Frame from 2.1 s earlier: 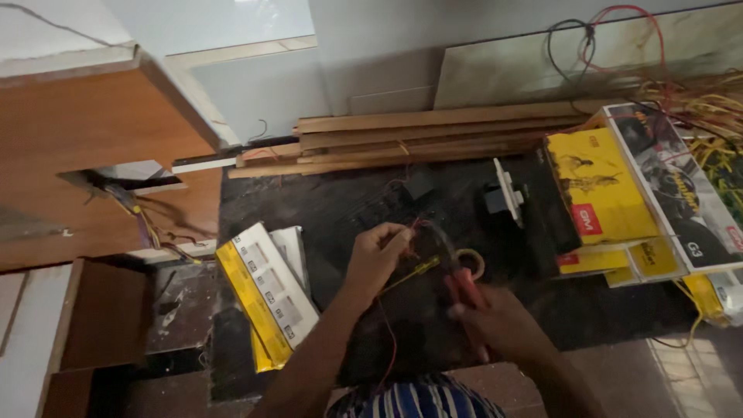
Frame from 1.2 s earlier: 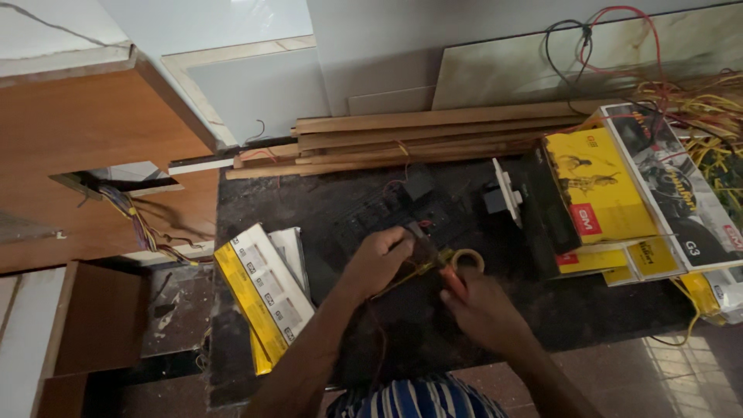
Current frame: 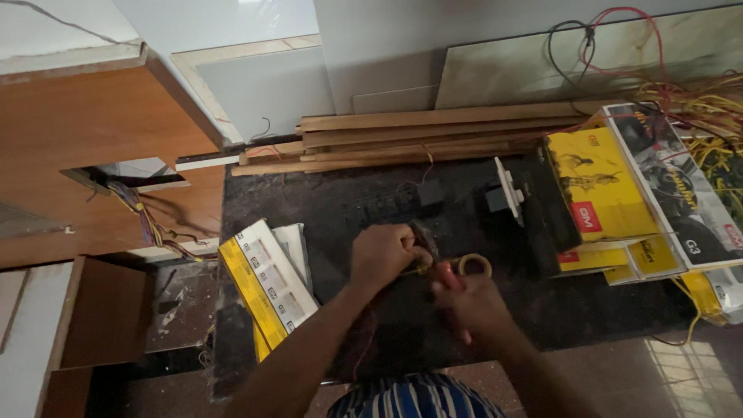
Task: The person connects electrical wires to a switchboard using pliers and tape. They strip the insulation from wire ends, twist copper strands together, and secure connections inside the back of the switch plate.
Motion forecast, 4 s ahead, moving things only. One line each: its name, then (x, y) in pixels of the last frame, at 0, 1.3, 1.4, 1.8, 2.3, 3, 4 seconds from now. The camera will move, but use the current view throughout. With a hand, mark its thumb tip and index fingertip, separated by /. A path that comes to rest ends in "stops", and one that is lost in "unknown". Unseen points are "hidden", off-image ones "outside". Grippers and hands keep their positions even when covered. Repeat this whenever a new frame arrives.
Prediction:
red-handled pliers: (447, 279) (432, 275) (428, 276) (416, 277) (423, 273) (425, 277) (421, 296)
long red wire: (374, 322) (381, 315) (390, 317) (400, 300) (384, 317) (364, 340) (389, 330)
left hand: (430, 256)/(399, 252) (389, 226)/(389, 229) (387, 225)/(389, 229) (386, 227)/(391, 232) (393, 235)/(394, 247) (391, 253)/(378, 264) (352, 217)/(359, 219)
right hand: (436, 290)/(444, 308) (423, 285)/(415, 288) (422, 288)/(414, 292) (406, 286)/(398, 292) (411, 285)/(427, 280) (415, 286)/(423, 305) (422, 318)/(433, 292)

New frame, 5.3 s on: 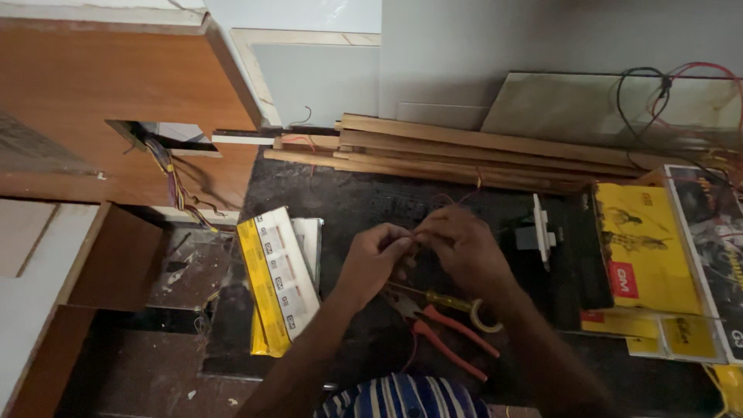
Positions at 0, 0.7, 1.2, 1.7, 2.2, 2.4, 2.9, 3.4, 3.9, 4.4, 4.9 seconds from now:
long red wire: (412, 337) (409, 333) (363, 321) (358, 308) (355, 315) (356, 316) (354, 318) (357, 320) (359, 317) (351, 322) (353, 320)
right hand: (424, 237)/(423, 233) (434, 253)/(438, 252) (424, 256)/(418, 241) (424, 245)/(419, 251) (415, 247)/(414, 256) (415, 252)/(423, 239) (417, 259)/(416, 255) (418, 259)/(419, 258) (427, 261)/(419, 243) (423, 254)/(422, 261) (414, 256)/(415, 250)

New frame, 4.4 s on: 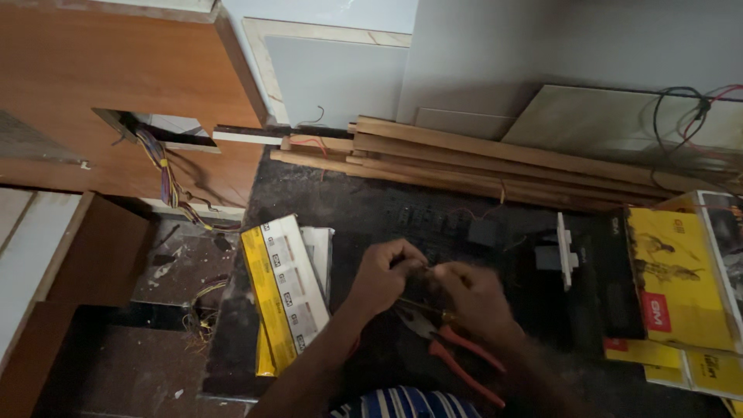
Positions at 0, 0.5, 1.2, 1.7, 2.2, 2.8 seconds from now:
long red wire: (359, 340) (360, 338) (369, 333) (378, 314) (399, 320) (398, 320)
yellow tester screwdriver: (433, 311) (433, 311) (433, 311) (427, 295) (473, 253) (440, 244)
left hand: (418, 263)/(422, 264) (416, 262)/(420, 266) (415, 255)/(419, 257) (392, 237)/(390, 225) (412, 254)/(412, 236) (414, 259)/(411, 237)
right hand: (436, 271)/(434, 277) (430, 275)/(431, 269) (426, 270)/(424, 271) (447, 318)/(450, 313) (478, 261)/(484, 249) (448, 241)/(456, 240)

